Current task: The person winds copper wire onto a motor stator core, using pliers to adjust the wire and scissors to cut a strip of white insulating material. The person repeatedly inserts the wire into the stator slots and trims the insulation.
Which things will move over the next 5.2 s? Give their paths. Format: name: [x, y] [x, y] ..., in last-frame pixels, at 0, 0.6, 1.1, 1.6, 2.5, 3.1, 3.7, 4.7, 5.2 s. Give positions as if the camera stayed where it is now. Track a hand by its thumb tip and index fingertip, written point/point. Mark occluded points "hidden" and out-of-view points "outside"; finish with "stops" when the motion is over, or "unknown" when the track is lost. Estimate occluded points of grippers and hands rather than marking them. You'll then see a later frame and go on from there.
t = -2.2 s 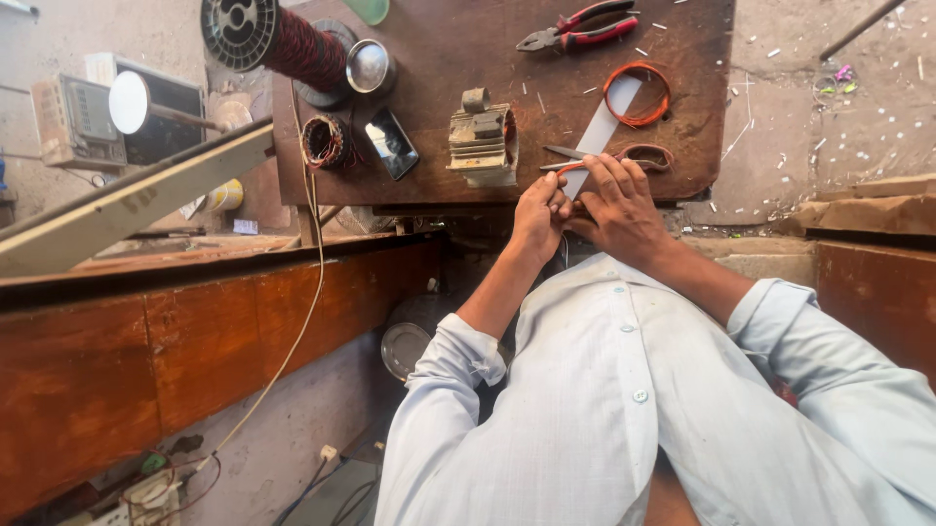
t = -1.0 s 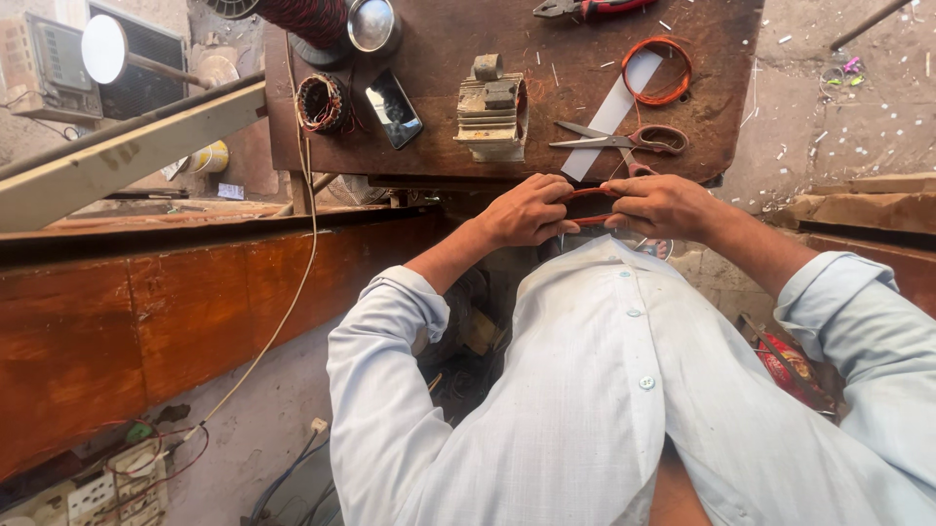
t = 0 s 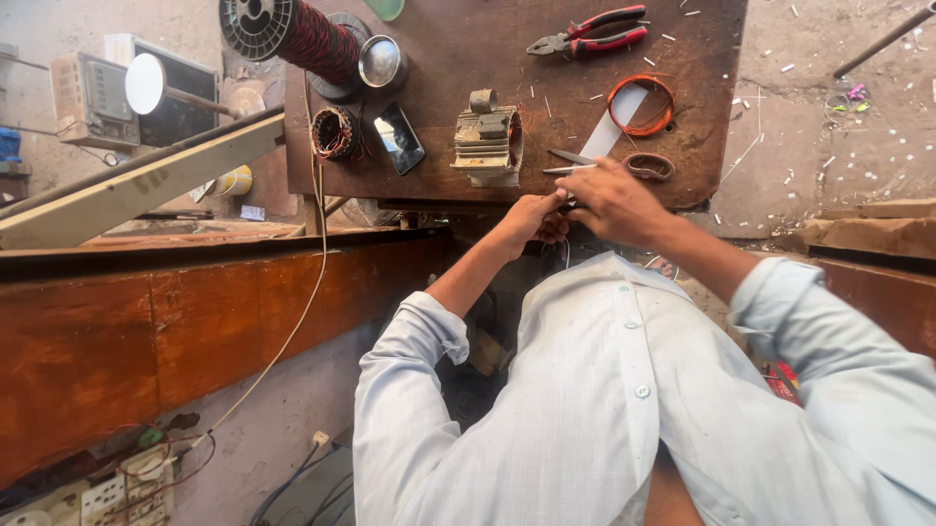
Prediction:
small copper wire coil: [565, 188] [547, 173] [554, 139] [507, 116] hidden hidden hidden hidden hidden
finned metal motor stator housing: [487, 142] [487, 142] [494, 113] [480, 105] [492, 154] [490, 169] [490, 148] [492, 148] [495, 156]
left hand: [562, 191]/[561, 223] [517, 186]/[521, 182] [508, 142]/[481, 117] [471, 123]/[448, 107] [453, 130]/[459, 127] [469, 156]/[481, 159] [459, 138]/[469, 140] [484, 141]/[492, 129] [486, 143]/[490, 145]
right hand: [574, 217]/[563, 184] [573, 181]/[558, 168] [569, 142]/[568, 129] [523, 112]/[513, 103] [502, 156]/[490, 144] [475, 166]/[462, 139] [500, 149]/[487, 129] [500, 139]/[494, 131] [521, 158]/[522, 149]

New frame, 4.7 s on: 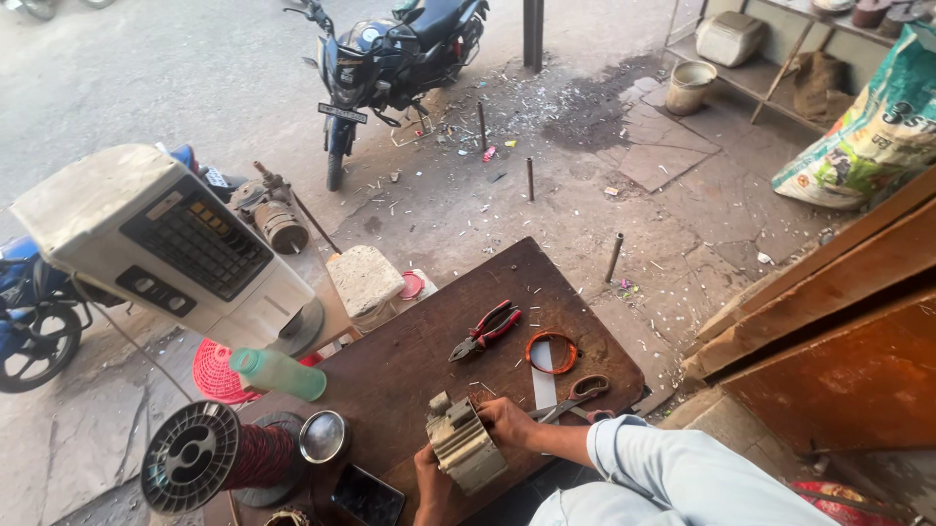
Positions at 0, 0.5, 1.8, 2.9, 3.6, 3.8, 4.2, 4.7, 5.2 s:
finned metal motor stator housing: [465, 444] [467, 450] [486, 444] [460, 455] [458, 464] [455, 474] [463, 478] [481, 463] [482, 462]
left hand: [458, 442]/[460, 429] [458, 443]/[462, 443] [477, 456]/[476, 445] [439, 472]/[446, 468] [449, 487]/[445, 472] [399, 477]/[430, 473] [450, 487]/[446, 488] [469, 481]/[464, 460] [479, 471]/[463, 442]
right hand: [473, 431]/[465, 428] [489, 438]/[484, 431] [498, 428]/[490, 420] [498, 432]/[493, 418] [496, 442]/[486, 437] [497, 442]/[490, 448] [498, 448]/[485, 450] [503, 434]/[498, 439] [499, 446]/[490, 440]

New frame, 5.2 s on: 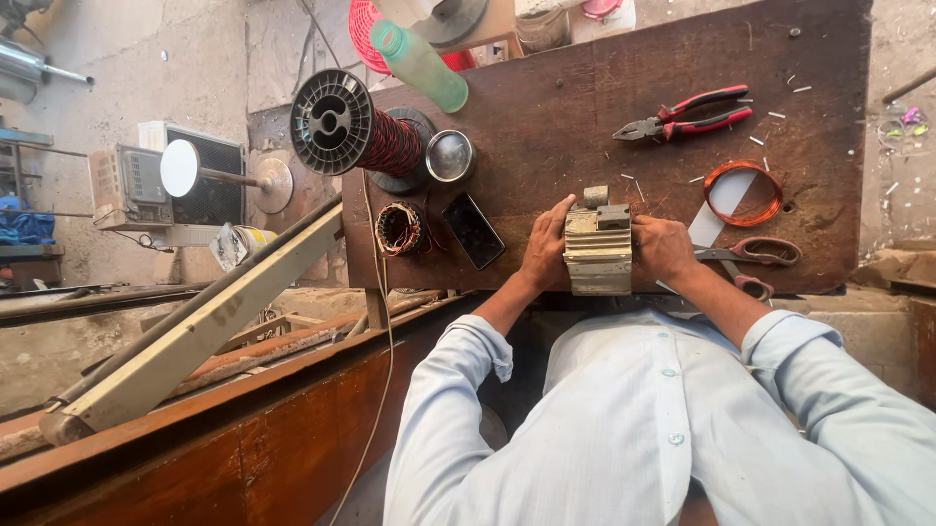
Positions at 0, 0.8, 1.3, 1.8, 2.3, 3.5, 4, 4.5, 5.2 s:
left hand: [590, 252]/[590, 219] [581, 238]/[579, 219] [580, 227]/[573, 200] [583, 226]/[589, 203] [576, 213]/[581, 201] [569, 243]/[582, 231] [577, 244]/[583, 230] [579, 230]/[572, 194] [577, 228]/[585, 198]
right hand: [624, 240]/[618, 230] [629, 243]/[627, 228] [643, 240]/[622, 228] [628, 243]/[617, 227] stops

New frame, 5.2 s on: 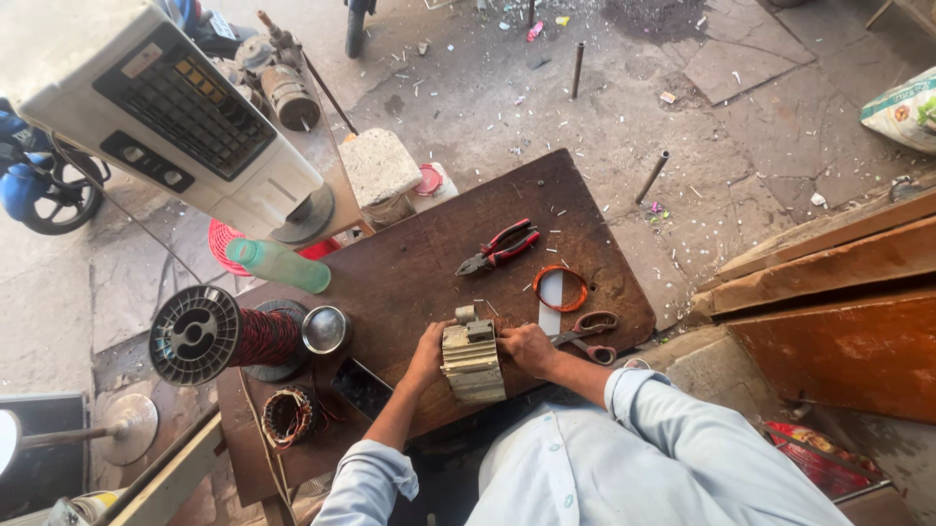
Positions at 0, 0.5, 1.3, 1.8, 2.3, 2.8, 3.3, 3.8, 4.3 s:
right hand: [502, 345]/[487, 340] [497, 350]/[490, 342] [495, 339]/[487, 340] [492, 339]/[496, 332] [490, 339]/[496, 326] [497, 342]/[492, 323] [491, 338]/[490, 328] [486, 333]/[497, 314] [488, 332]/[495, 313]

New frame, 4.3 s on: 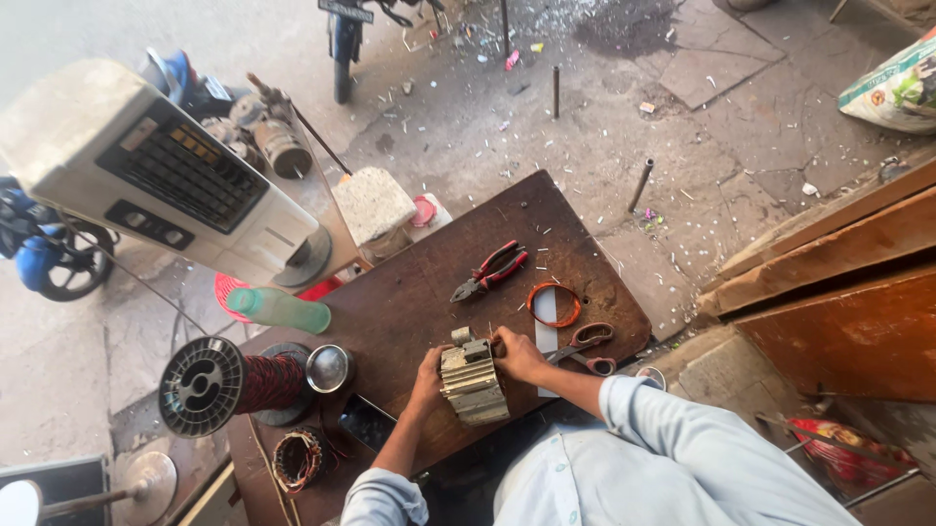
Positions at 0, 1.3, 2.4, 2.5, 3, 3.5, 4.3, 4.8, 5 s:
scissors with reddish handles: [575, 349] [569, 352] [628, 373] [617, 377] [603, 380] stops
long white insulation strip: [546, 332] [546, 332] [561, 322] [558, 321] [561, 321] [559, 321] stops
left hand: [461, 371]/[455, 348] [503, 440]/[485, 426] [564, 383]/[553, 377] [563, 381]/[551, 375] [563, 381]/[552, 374] [561, 381]/[549, 374] [554, 383]/[542, 377] stops
right hand: [489, 359]/[494, 340] [598, 358]/[587, 334] [654, 385]/[625, 367] [642, 389]/[613, 374] [629, 392]/[597, 375] [630, 391]/[598, 377] [633, 390]/[604, 380] [620, 393]/[593, 381] [624, 394]/[594, 382]

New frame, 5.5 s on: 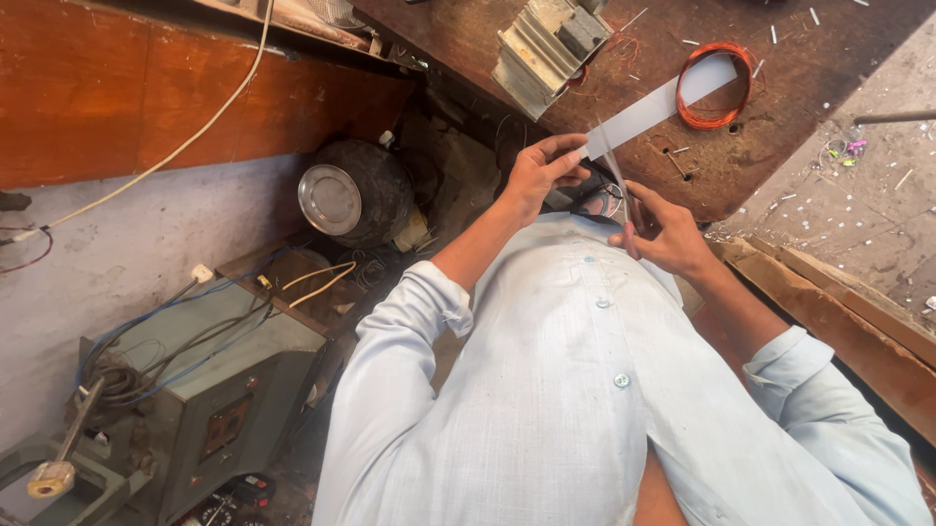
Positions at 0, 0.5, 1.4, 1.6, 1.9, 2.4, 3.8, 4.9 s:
finned metal motor stator housing: [550, 51] [550, 51] [550, 51] [550, 51] [550, 51] [550, 51] outside outside
scissors with reddish handles: [620, 193] [606, 182] [672, 147] stops
small white insulation piece: hidden hidden [603, 194] [601, 194] [598, 193] [616, 177] hidden hidden
left hand: [577, 156]/[584, 142] [585, 159]/[591, 153] [593, 190]/[595, 186] [593, 190]/[598, 183] [592, 198]/[599, 183] [588, 161]/[592, 155] [553, 16]/outside [553, 19]/outside
right hand: [610, 241]/[623, 182] [594, 240]/[612, 172] [616, 211]/[628, 177] [600, 204]/[606, 188] [602, 204]/[611, 190] [623, 182]/[629, 177] [593, 15]/[595, 26] [594, 20]/[592, 24]

